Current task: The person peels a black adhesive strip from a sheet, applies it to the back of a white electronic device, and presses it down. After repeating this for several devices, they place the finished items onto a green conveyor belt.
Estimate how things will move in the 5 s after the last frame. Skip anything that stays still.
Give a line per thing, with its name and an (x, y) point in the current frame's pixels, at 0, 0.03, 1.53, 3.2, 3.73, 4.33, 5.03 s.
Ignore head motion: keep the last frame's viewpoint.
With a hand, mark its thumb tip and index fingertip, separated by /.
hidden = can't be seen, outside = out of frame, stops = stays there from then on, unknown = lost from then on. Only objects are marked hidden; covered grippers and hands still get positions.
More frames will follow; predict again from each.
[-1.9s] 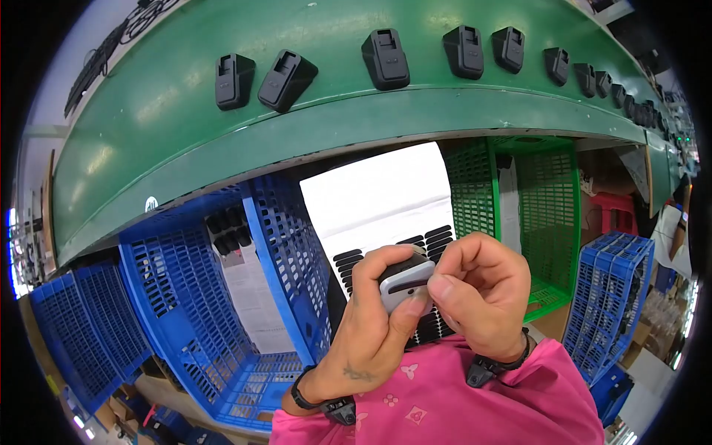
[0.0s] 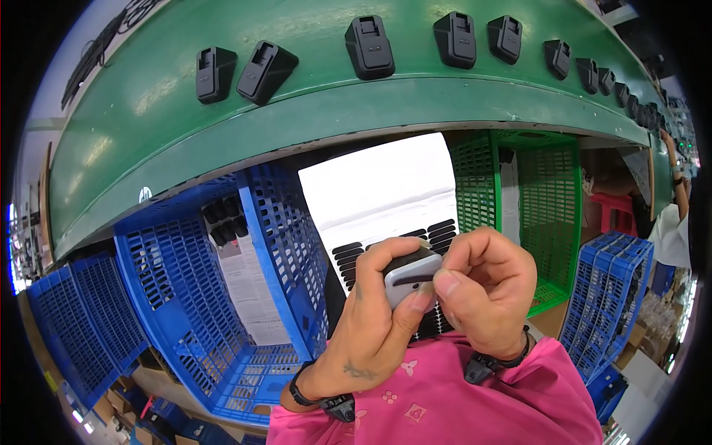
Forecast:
black charging dock with white base: hidden hidden (427, 277) (391, 279) (362, 292) (327, 301) (301, 300)
black adhesive strip: (413, 279) (413, 281) (427, 277) (388, 263) (353, 285) (326, 329) hidden
right hand: (446, 271)/(452, 268) (447, 272)/(451, 267) (460, 270)/(461, 260) (448, 254)/(449, 240) (392, 293)/(399, 280) (380, 262)/(374, 239) (375, 268)/(376, 266)

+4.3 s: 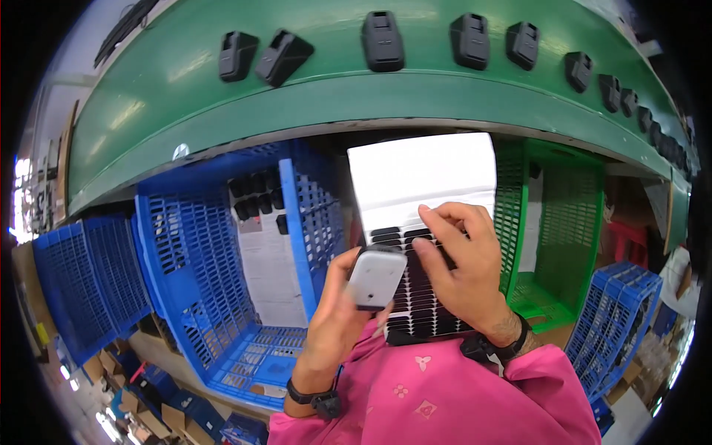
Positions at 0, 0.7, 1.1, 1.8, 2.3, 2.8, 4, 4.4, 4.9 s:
black charging dock with white base: (376, 278) (347, 274) (422, 294) (430, 291) (430, 289) (429, 289) (424, 289) (423, 287) (418, 288)
black adhesive strip: (370, 307) hidden hidden hidden hidden hidden hidden (421, 320) (414, 322)
black adhesive strip: hidden (392, 250) (436, 295) (435, 290) (435, 290) (432, 289) (427, 276) (421, 267) (417, 265)
left hand: (345, 289)/(377, 252) (362, 282)/(352, 244) (430, 307)/(422, 258) (449, 305)/(434, 261) (447, 302)/(433, 261) (446, 300)/(431, 261) (410, 286)/(422, 256) (398, 270)/(425, 255) (388, 264)/(424, 255)
right hand: (428, 248)/(426, 224) (422, 253)/(425, 250) (464, 296)/(468, 284) (463, 292)/(467, 282) (462, 290)/(466, 283) (459, 290)/(465, 284) (446, 276)/(453, 269) (467, 256)/(468, 249) (441, 251)/(422, 251)

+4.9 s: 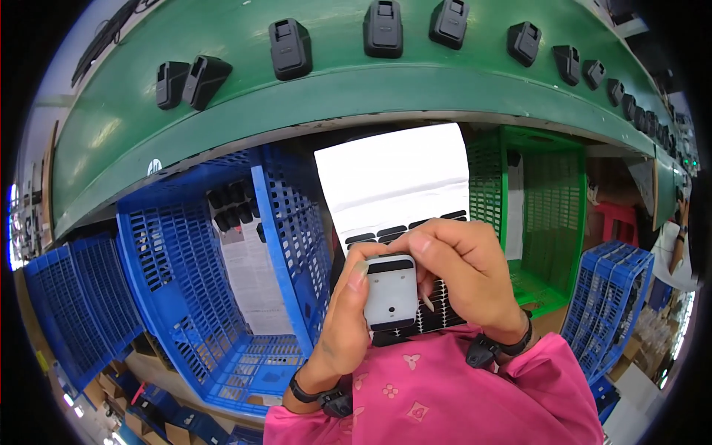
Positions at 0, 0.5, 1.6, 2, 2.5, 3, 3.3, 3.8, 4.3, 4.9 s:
black charging dock with white base: (392, 290) (324, 308) (252, 231) (185, 212) hidden hidden hidden hidden hidden hidden
black charging dock with white base: (171, 85) (171, 85) (171, 85) (171, 85) (226, 7) outside outside (365, 237) (449, 276) (456, 273)
black charging dock: (206, 82) (206, 82) (206, 82) (206, 82) outside outside stops
black adhesive strip: hidden hidden hidden hidden hidden hidden hidden (451, 226) (466, 281) (468, 270)
left hand: (359, 268)/(398, 255) (340, 307)/(310, 258) (254, 239)/(247, 243) (210, 114)/(165, 86) (283, 1)/(250, 11) outside outside (393, 240)/(362, 184) (463, 288)/(449, 235) (472, 287)/(458, 238)
right hand: (414, 250)/(395, 251) (344, 250)/(339, 272) (536, 293)/(535, 300) (508, 251)/(509, 258) (491, 238)/(493, 241) (496, 238)/(498, 235) (462, 233)/(475, 212) (470, 231)/(477, 229) (502, 275)/(502, 271) (505, 265)/(500, 257)

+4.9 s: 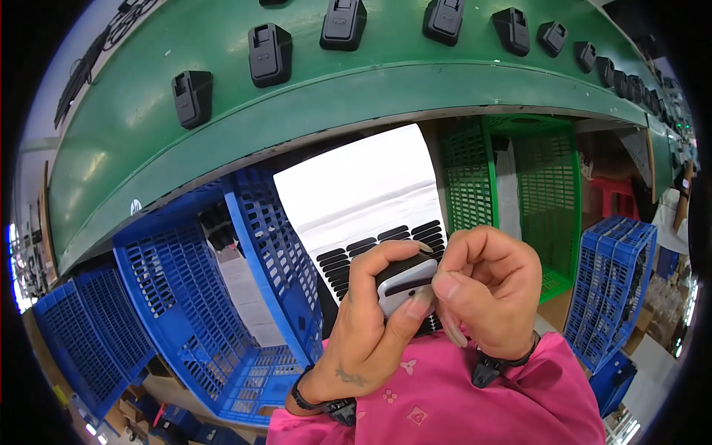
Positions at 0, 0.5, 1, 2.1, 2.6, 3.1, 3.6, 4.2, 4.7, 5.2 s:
black charging dock with white base: (406, 285) (404, 285) (405, 285) (384, 275) (403, 317) (333, 296) (346, 293) (383, 301) (380, 297) (376, 296)
black adhesive strip: (407, 286) (405, 283) (406, 284) (379, 258) (356, 294) (337, 322) hidden hidden hidden hidden
black adhesive strip: hidden hidden hidden hidden hidden hidden (391, 271) (376, 308) (373, 300) (371, 297)
left hand: (422, 299)/(406, 248) (421, 297)/(404, 247) (422, 297)/(403, 248) (399, 278)/(379, 235) (392, 334)/(373, 283) (295, 295)/(329, 263) (347, 299)/(335, 264) (399, 312)/(369, 268) (396, 306)/(366, 265) (389, 306)/(367, 263)
right hand: (448, 279)/(445, 269) (445, 277)/(442, 265) (445, 278)/(442, 267) (426, 242)/(439, 233) (410, 313)/(412, 295) (386, 253)/(378, 234) (406, 269)/(411, 259) (407, 301)/(410, 290) (402, 295)/(402, 285) (398, 289)/(405, 284)

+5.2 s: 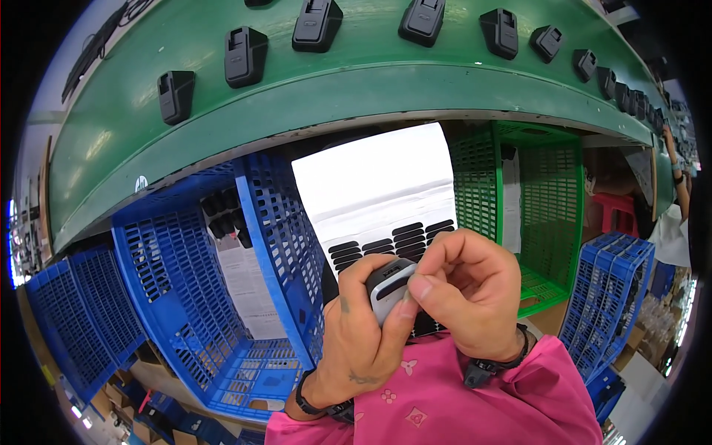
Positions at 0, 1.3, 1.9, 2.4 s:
black charging dock with white base: (390, 289) (224, 250) (245, 246) (236, 240)
left hand: (406, 299)/(386, 255) (229, 255)/(219, 233) (251, 241)/(244, 248) (230, 237)/(227, 239)
right hand: (419, 280)/(426, 276) (320, 249)/(323, 242) (585, 136)/(557, 138) (576, 125)/(573, 147)

